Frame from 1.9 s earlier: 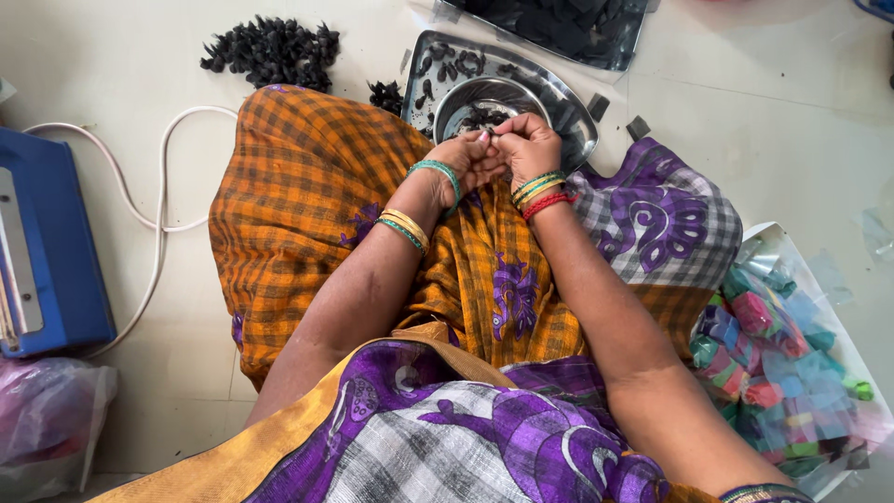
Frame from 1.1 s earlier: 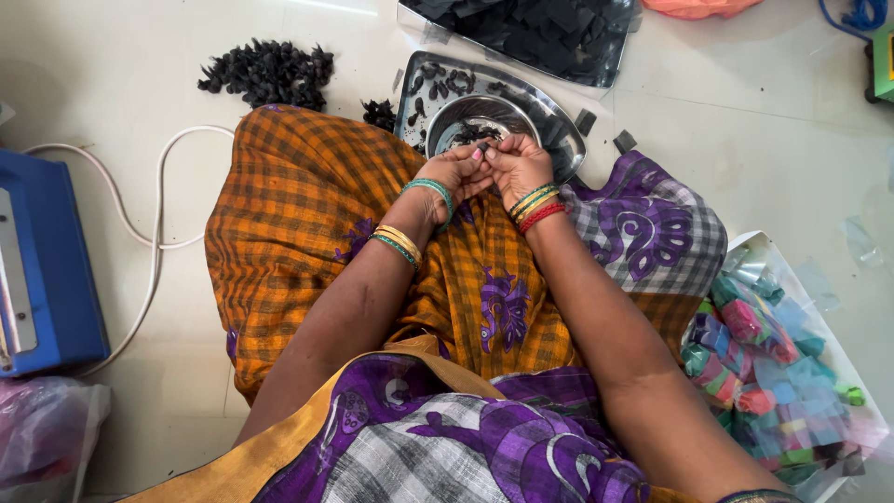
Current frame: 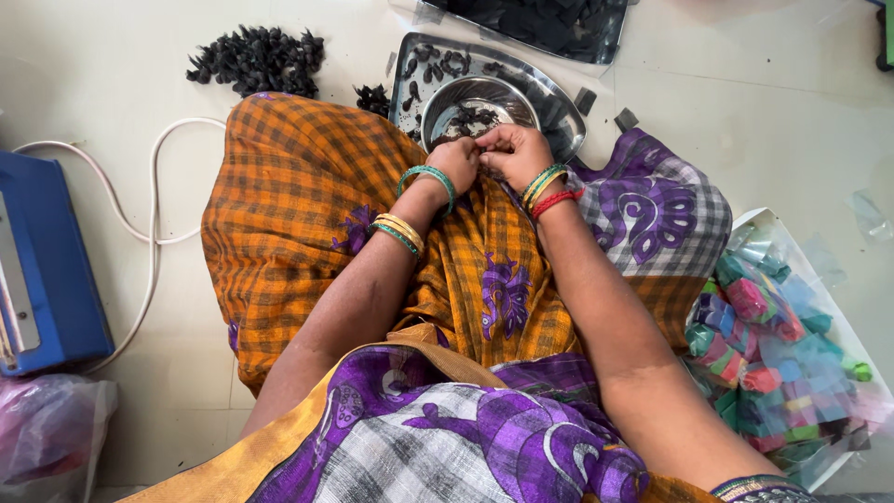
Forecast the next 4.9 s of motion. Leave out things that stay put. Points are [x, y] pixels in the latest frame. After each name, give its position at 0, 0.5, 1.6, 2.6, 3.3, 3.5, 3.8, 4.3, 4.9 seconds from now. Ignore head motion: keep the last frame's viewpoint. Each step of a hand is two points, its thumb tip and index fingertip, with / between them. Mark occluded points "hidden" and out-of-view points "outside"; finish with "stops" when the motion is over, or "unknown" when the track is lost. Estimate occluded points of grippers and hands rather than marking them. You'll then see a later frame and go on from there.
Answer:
small black fabric square / bundle: hidden hidden hidden hidden [579, 125] [564, 116] [558, 113] [587, 99] [615, 85]
left hand: [476, 152]/[475, 151] [478, 135]/[477, 143] [481, 143]/[483, 158] [456, 119]/[455, 115] [477, 138]/[477, 134] [486, 144]/[486, 136] [488, 147]/[487, 139] [483, 140]/[482, 138] [482, 145]/[481, 144]
right hand: [483, 156]/[479, 145] [487, 125]/[485, 134] [488, 135]/[487, 138] [554, 154]/[571, 127] [580, 108]/[584, 108] [565, 104]/[568, 104] [571, 104]/[573, 103] [634, 118]/[671, 105] [618, 102]/[626, 102]

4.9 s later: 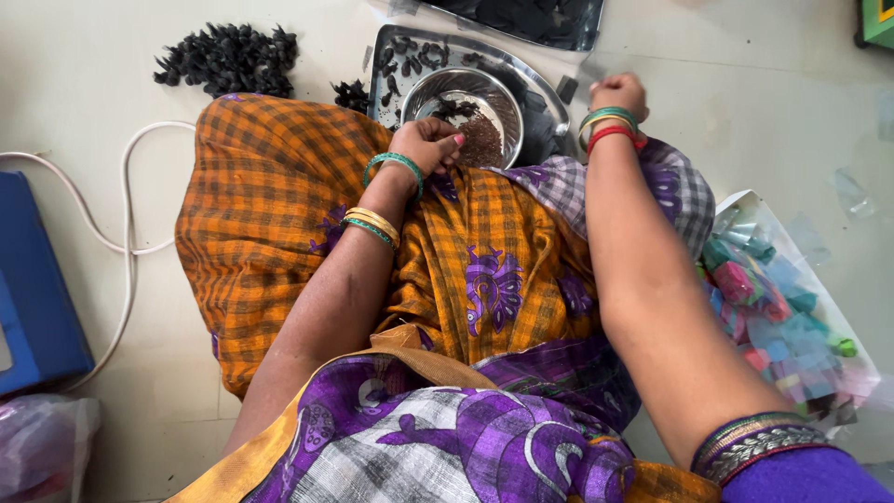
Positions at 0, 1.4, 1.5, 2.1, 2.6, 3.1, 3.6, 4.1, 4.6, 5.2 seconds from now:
small black fabric square / bundle: [592, 73] [437, 130] [437, 131] [435, 145] [439, 144] [442, 146] [444, 149] [447, 151] [454, 145] [450, 138]
left hand: [459, 140]/[458, 138] [426, 128]/[427, 125] [425, 129]/[426, 126] [427, 141]/[436, 141] [421, 142]/[429, 141] [425, 145]/[432, 144] [427, 145]/[435, 147] [444, 152]/[447, 153] [437, 147]/[438, 139] [430, 140]/[437, 129]
right hand: [596, 90]/[603, 89] [464, 164]/[452, 170] [464, 166]/[456, 169] [436, 144]/[440, 144] [466, 175]/[474, 170] [450, 131]/[454, 134] [453, 128]/[451, 131] [449, 143]/[447, 135] [463, 138]/[461, 130] [462, 148]/[455, 134]

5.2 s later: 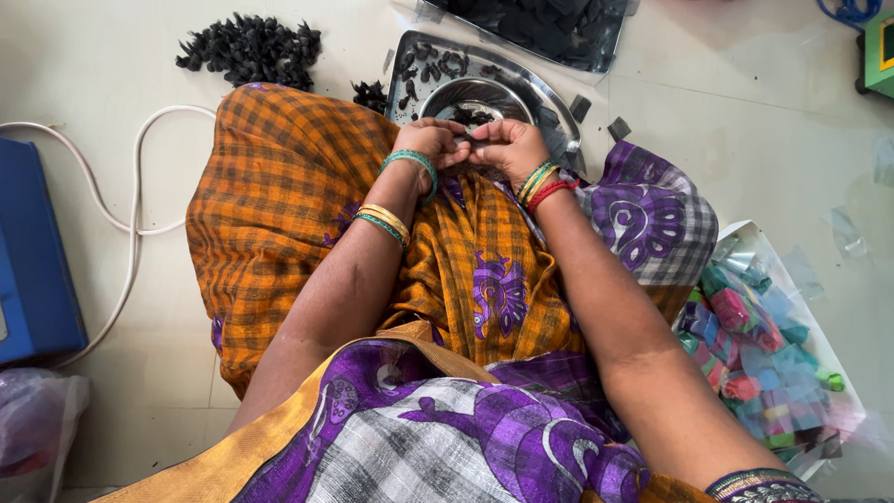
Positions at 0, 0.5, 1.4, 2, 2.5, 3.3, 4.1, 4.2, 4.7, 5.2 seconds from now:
small black fabric square / bundle: [471, 138] [469, 133] [468, 138] [473, 133] [470, 119] [469, 142] [473, 132] stops
left hand: [452, 138]/[459, 128] [462, 136]/[462, 128] [464, 139]/[443, 107] [471, 145]/[481, 134] [467, 125]/[474, 120] [470, 145]/[470, 143] [478, 133]/[482, 147] [479, 134]/[482, 149] [485, 150]/[485, 145] [474, 138]/[477, 149]
right hand: [482, 150]/[477, 135] [472, 141]/[476, 131] [472, 148]/[466, 136] [482, 133]/[485, 128] [478, 124]/[484, 118] [478, 146]/[473, 132] [482, 122]/[481, 133] [483, 121]/[483, 133] [492, 116]/[490, 149] [479, 138]/[476, 127]

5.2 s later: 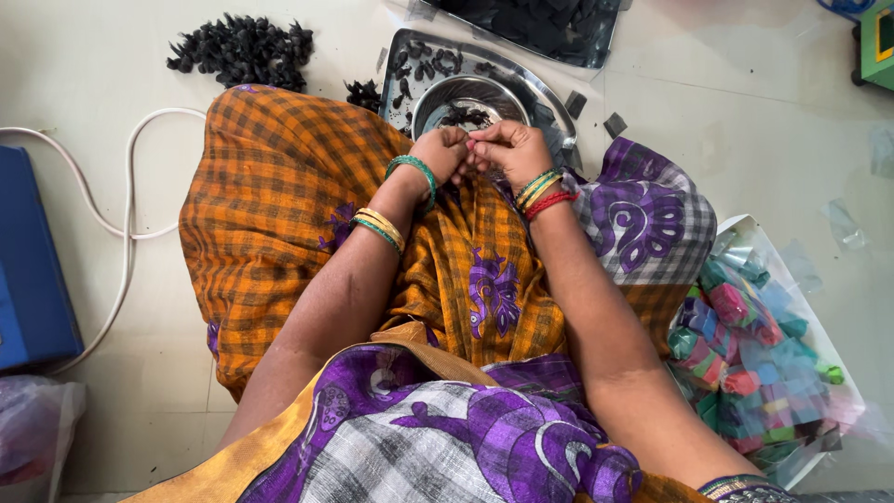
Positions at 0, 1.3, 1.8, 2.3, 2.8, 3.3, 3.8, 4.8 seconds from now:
small black fabric square / bundle: [469, 138] [414, 44] hidden hidden hidden hidden hidden hidden
sheer black fabric square: hidden hidden hidden [583, 122] [517, 155] [501, 133] [488, 129] [445, 114]
left hand: [471, 145]/[474, 156] [449, 75]/[432, 64] unknown
right hand: [476, 145]/[473, 134] [509, 141]/[508, 159] [560, 150]/[580, 150] [587, 135]/[600, 130] [530, 137]/[526, 135] [498, 153]/[495, 130] [495, 147]/[485, 133] [517, 143]/[519, 134]

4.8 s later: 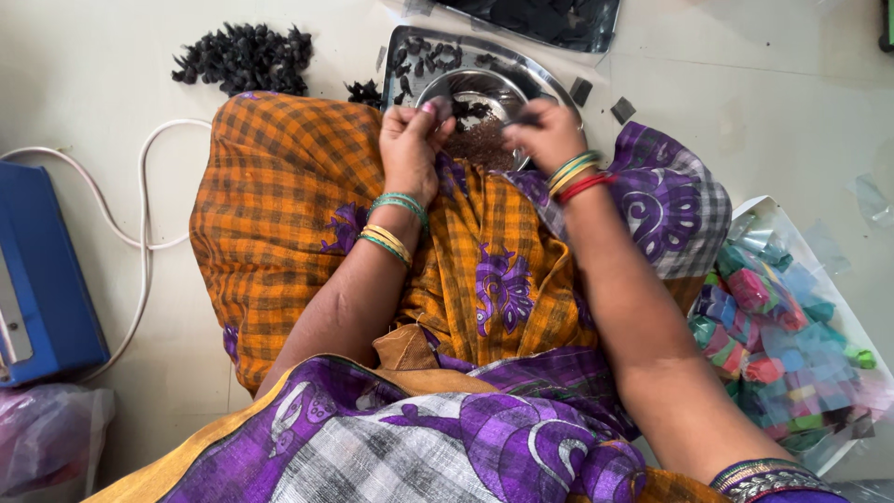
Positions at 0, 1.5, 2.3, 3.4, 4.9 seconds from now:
sheer black fabric square: [439, 109] [454, 145] [456, 143] [467, 151] [464, 139]
left hand: [440, 107]/[429, 116] [446, 143]/[448, 142] [437, 146]/[442, 137] [447, 151]/[454, 146] [459, 145]/[457, 134]
right hand: [514, 134]/[515, 125] [456, 136]/[465, 136] [474, 166]/[470, 167] [469, 122]/[470, 120] [472, 142]/[472, 135]

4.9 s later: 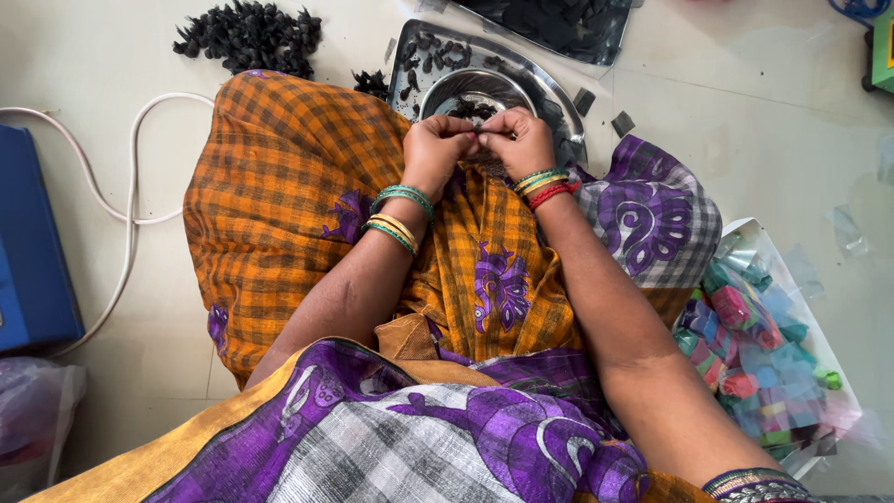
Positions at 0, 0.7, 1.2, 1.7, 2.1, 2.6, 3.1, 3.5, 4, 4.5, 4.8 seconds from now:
sheer black fabric square: [478, 131] [468, 138] [470, 133] [478, 132] [459, 115] [475, 130] stops
left hand: [473, 137]/[472, 126] [464, 140]/[460, 128] [462, 133]/[451, 117] [475, 138]/[486, 138] [456, 117]/[469, 122] [477, 131]/[485, 142] [477, 145]/[484, 156] [484, 134]/[486, 151] [495, 146]/[495, 147] [484, 138]/[488, 150] [479, 140]/[481, 154]
right hand: [485, 136]/[486, 129] [476, 148]/[471, 142] [477, 138]/[476, 134] [484, 133]/[491, 123] [477, 130]/[474, 108] [487, 133]/[482, 117] [482, 141]/[482, 141] [490, 126]/[484, 137] [498, 118]/[498, 145] [489, 148]/[481, 126] [482, 138]/[485, 137]

